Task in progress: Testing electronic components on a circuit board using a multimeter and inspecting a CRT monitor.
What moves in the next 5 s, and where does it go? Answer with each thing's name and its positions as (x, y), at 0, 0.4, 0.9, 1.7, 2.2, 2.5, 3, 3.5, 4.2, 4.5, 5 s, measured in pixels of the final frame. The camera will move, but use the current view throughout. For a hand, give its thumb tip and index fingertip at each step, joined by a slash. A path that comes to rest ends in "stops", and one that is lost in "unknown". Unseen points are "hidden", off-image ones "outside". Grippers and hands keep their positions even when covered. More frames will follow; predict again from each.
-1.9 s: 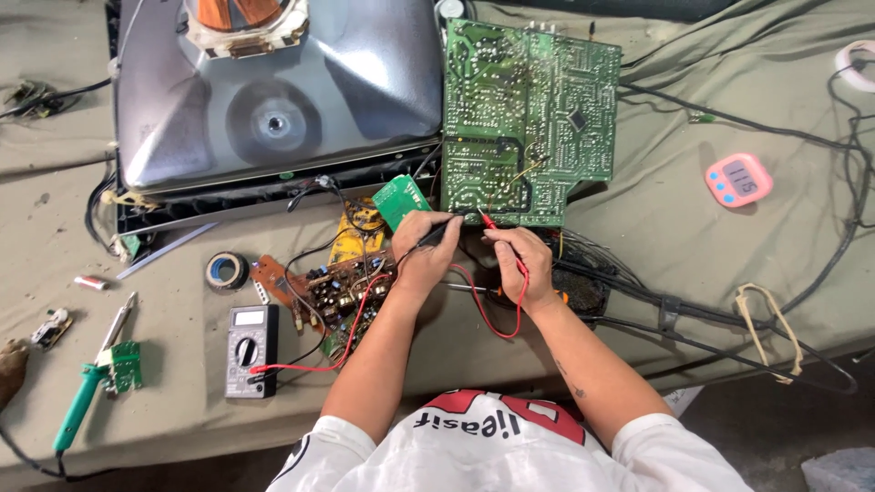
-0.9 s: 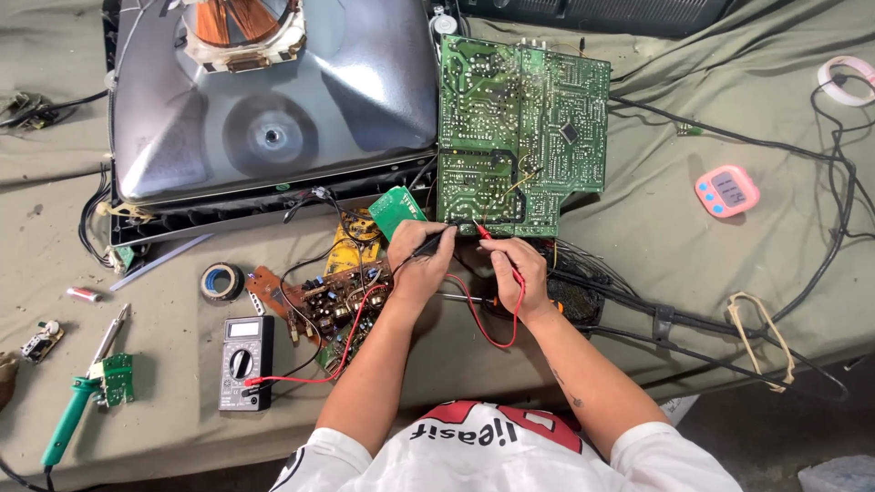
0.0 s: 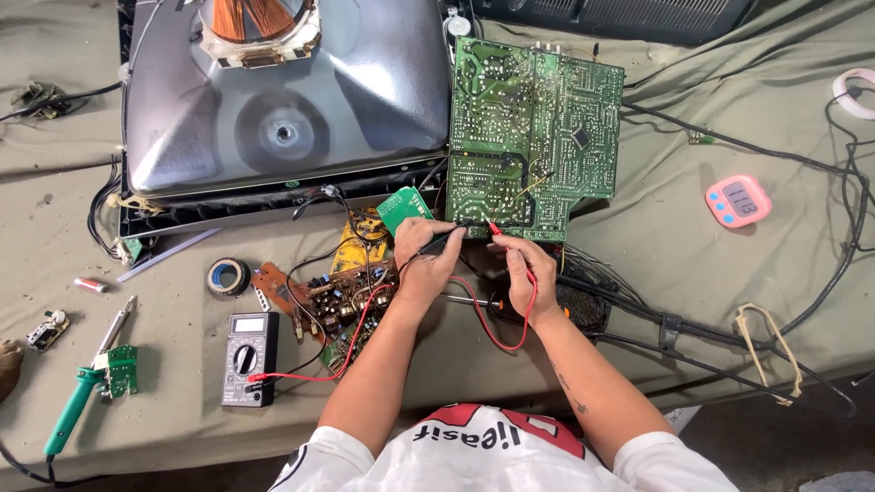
red multimeter probe: (505, 243) (509, 247) (516, 243) (522, 242) (528, 242) stops
black multimeter probe: (437, 243) (438, 244) (437, 242) (448, 244) (455, 242) (457, 242) (456, 241) (453, 244) (459, 243) stops
left hand: (462, 229)/(455, 231) (465, 232)/(457, 232) (463, 228)/(454, 224) (472, 234)/(465, 228) (480, 228)/(476, 228) (480, 228)/(476, 228) (478, 226)/(474, 227) (478, 226)/(474, 226) (482, 231)/(476, 232) stops
right hand: (511, 248)/(492, 239) (515, 242)/(501, 236) (513, 232)/(510, 236) (520, 230)/(515, 236) (526, 229)/(521, 235) stops

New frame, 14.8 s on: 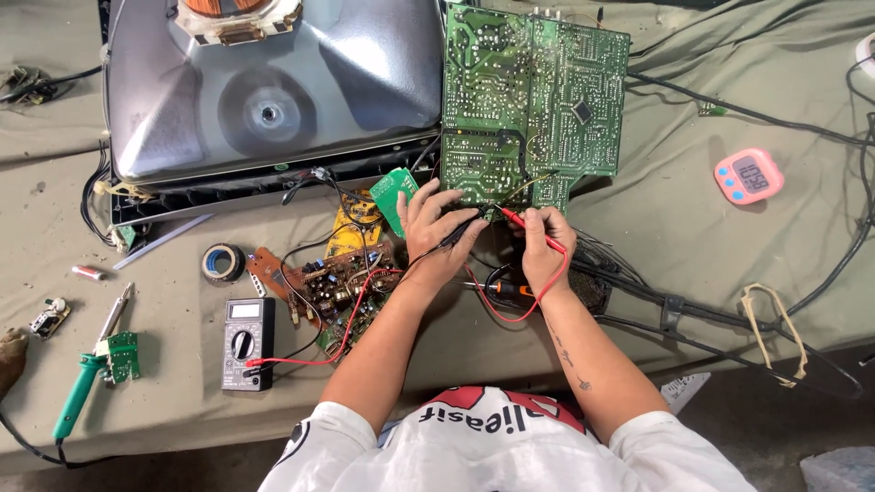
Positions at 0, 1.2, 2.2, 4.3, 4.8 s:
red multimeter probe: (528, 227) (524, 236) (529, 241) (530, 253) (526, 253)
black multimeter probe: (459, 230) (461, 231) (409, 249) (435, 295) (435, 295)
left hand: (486, 220)/(475, 214) (484, 218)/(478, 210) (423, 239)/(423, 238) unknown
right hand: (532, 210)/(525, 224) (515, 228)/(513, 221) (516, 227)/(515, 222) (519, 255)/(518, 237) (515, 257)/(514, 237)

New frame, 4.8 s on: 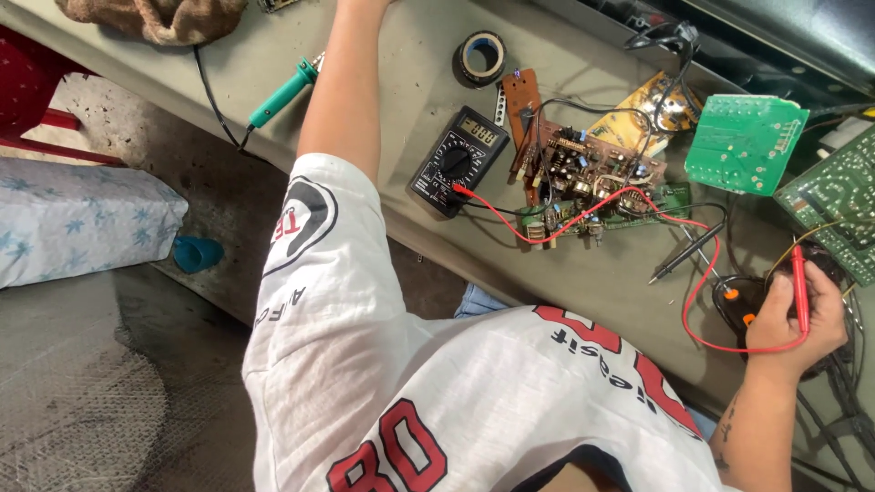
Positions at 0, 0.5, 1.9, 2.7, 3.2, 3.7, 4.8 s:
red multimeter probe: (800, 286) (798, 282) (784, 258) stops
dark cleaning cloth: (818, 280) (818, 280) (801, 296) (812, 296) (847, 291) outside outside
right hand: (786, 281)/(807, 264) (785, 268)/(803, 256) (828, 291)/(847, 293) (834, 282)/(838, 287) unknown

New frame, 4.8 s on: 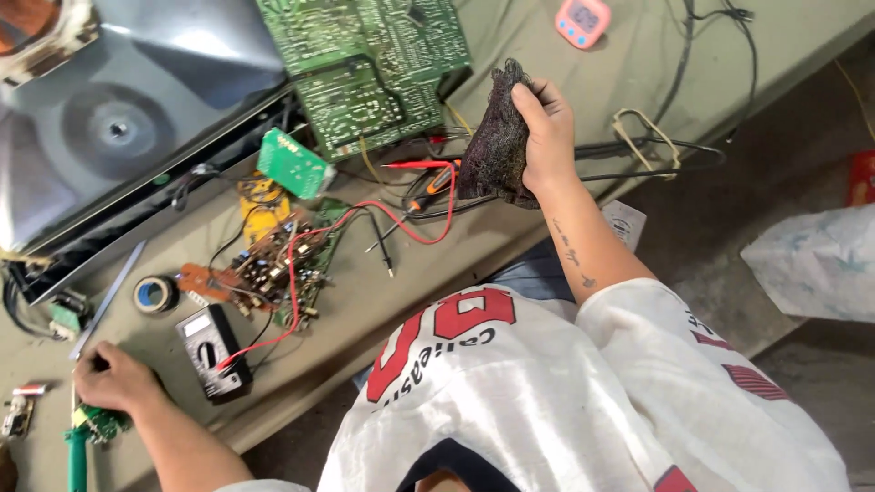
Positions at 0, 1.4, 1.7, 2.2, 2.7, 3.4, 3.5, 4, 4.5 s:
dark cleaning cloth: (495, 141) (359, 182) (321, 165) (180, 166) (178, 77) (158, 39) outside (182, 12) outside
left hand: (94, 341)/(96, 344) (364, 190)/(358, 162) (292, 192)/(291, 188) (152, 132)/(144, 116) (124, 67)/(106, 53) (82, 131)/(77, 124) (3, 164)/outside unknown
right hand: (517, 89)/(519, 91) (342, 151)/(345, 130) (337, 149)/(341, 126) (338, 155)/(327, 131) (314, 142)/(300, 125) (151, 93)/(128, 20) (140, 46)/outside (152, 66)/outside (131, 26)/outside

